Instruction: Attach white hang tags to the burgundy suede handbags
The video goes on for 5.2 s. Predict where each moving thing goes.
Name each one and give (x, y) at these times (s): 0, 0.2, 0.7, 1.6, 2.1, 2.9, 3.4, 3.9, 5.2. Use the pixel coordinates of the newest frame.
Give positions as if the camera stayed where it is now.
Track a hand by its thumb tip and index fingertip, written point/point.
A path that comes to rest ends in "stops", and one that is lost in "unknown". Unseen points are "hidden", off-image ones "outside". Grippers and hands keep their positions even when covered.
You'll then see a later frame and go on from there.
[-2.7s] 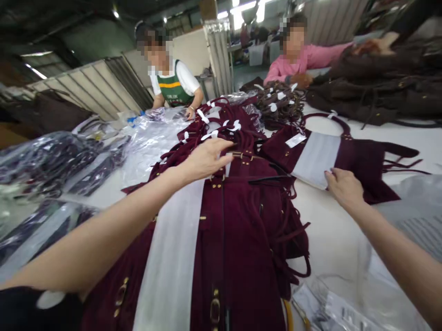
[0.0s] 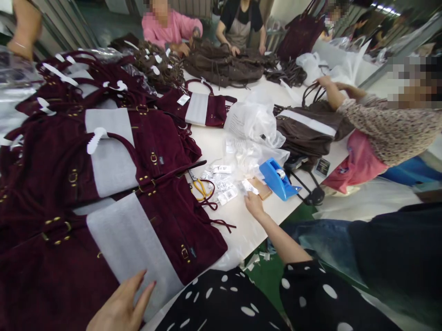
burgundy suede handbag: (130, 250) (130, 250) (130, 250) (130, 250) (130, 250) (120, 271) (106, 251) (85, 291) (85, 291)
white hang tag: (247, 187) (240, 202) (211, 207) (66, 327) (45, 328) (73, 281) (70, 288) (71, 280) (68, 272)
right hand: (246, 197)/(243, 196) (240, 204)/(236, 203) (213, 214)/(211, 211) outside/(49, 306) outside/(20, 303) (44, 242)/(54, 248) (41, 246)/(57, 253) (41, 251)/(56, 239) (35, 236)/(32, 240)

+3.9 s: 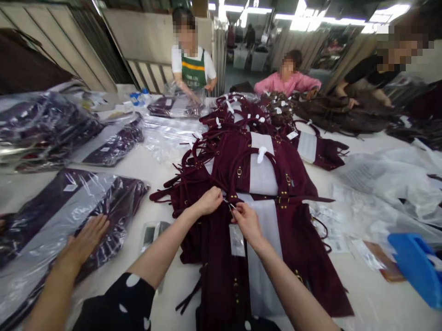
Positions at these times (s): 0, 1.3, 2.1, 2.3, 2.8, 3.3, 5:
burgundy suede handbag: (262, 256) (262, 256) (262, 256) (262, 256) (262, 256) (262, 256) (262, 232)
white hang tag: (237, 240) (236, 234) (234, 234) (231, 226) (228, 221) (217, 215) (234, 237)
left hand: (222, 200)/(222, 202) (216, 203)/(217, 202) (226, 203)/(224, 203) (221, 211)/(219, 210) (224, 243)/(228, 232) (226, 240)/(226, 226) unknown
right hand: (233, 211)/(233, 207) (228, 199)/(224, 201) (231, 234)/(236, 230) (235, 228)/(235, 226) (230, 223)/(234, 221) (226, 217)/(222, 222) (318, 261)/(311, 250)

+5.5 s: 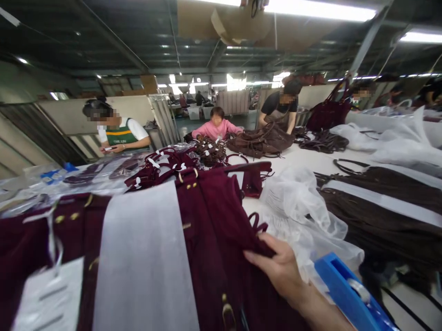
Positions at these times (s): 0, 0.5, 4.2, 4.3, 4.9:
burgundy suede handbag: (145, 267) (230, 159) (236, 173) stops
right hand: (247, 248)/(247, 247) (258, 161)/(263, 158) (325, 294)/(325, 297) (323, 291)/(321, 286) (280, 313)/(282, 290)

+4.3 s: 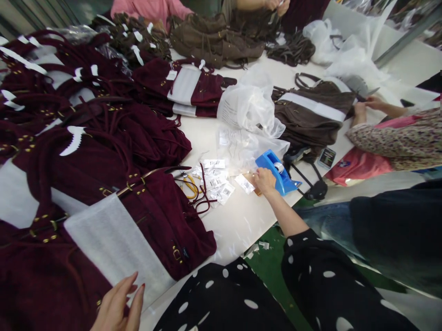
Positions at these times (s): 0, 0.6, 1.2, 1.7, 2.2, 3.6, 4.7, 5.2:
burgundy suede handbag: (117, 248) (117, 248) (117, 248) (117, 248) (117, 248) (119, 266) (114, 269) (118, 265)
white hang tag: (225, 191) (225, 191) (232, 199) (233, 203) (228, 206) (37, 273) (44, 292) (65, 281)
left hand: (144, 291)/(138, 275) (151, 296)/(147, 279) (187, 243)/(188, 232) (212, 197)/(217, 200) (203, 209)/(203, 202) (5, 259)/(21, 239) (17, 249)/(31, 243) (22, 242)/(25, 241)
right hand: (256, 174)/(255, 173) (226, 193)/(229, 181) (239, 197)/(239, 190) (240, 202)/(242, 193) (235, 205)/(235, 197) (9, 280)/(42, 276) (39, 241)/(52, 245) (24, 254)/(30, 250)

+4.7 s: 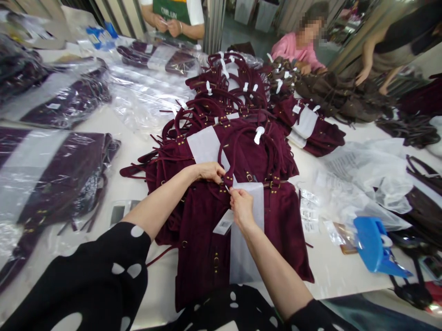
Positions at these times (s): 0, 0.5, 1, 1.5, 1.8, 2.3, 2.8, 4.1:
white hang tag: (224, 222) (234, 224) (229, 211) (229, 211) (228, 211) (228, 210) (228, 209) (217, 198)
left hand: (221, 186)/(225, 186) (212, 180)/(213, 180) (207, 176)/(209, 177) (209, 173)/(211, 174) (212, 181)/(214, 174) (212, 177)/(213, 178) (212, 179)/(213, 178) (211, 213)/(216, 209)
right hand: (231, 188)/(233, 195) (223, 191)/(223, 190) (214, 178)/(212, 179) (215, 178)/(213, 180) (216, 178)/(215, 180) (217, 178)/(215, 180) (223, 179)/(222, 175) (216, 198)/(221, 195)

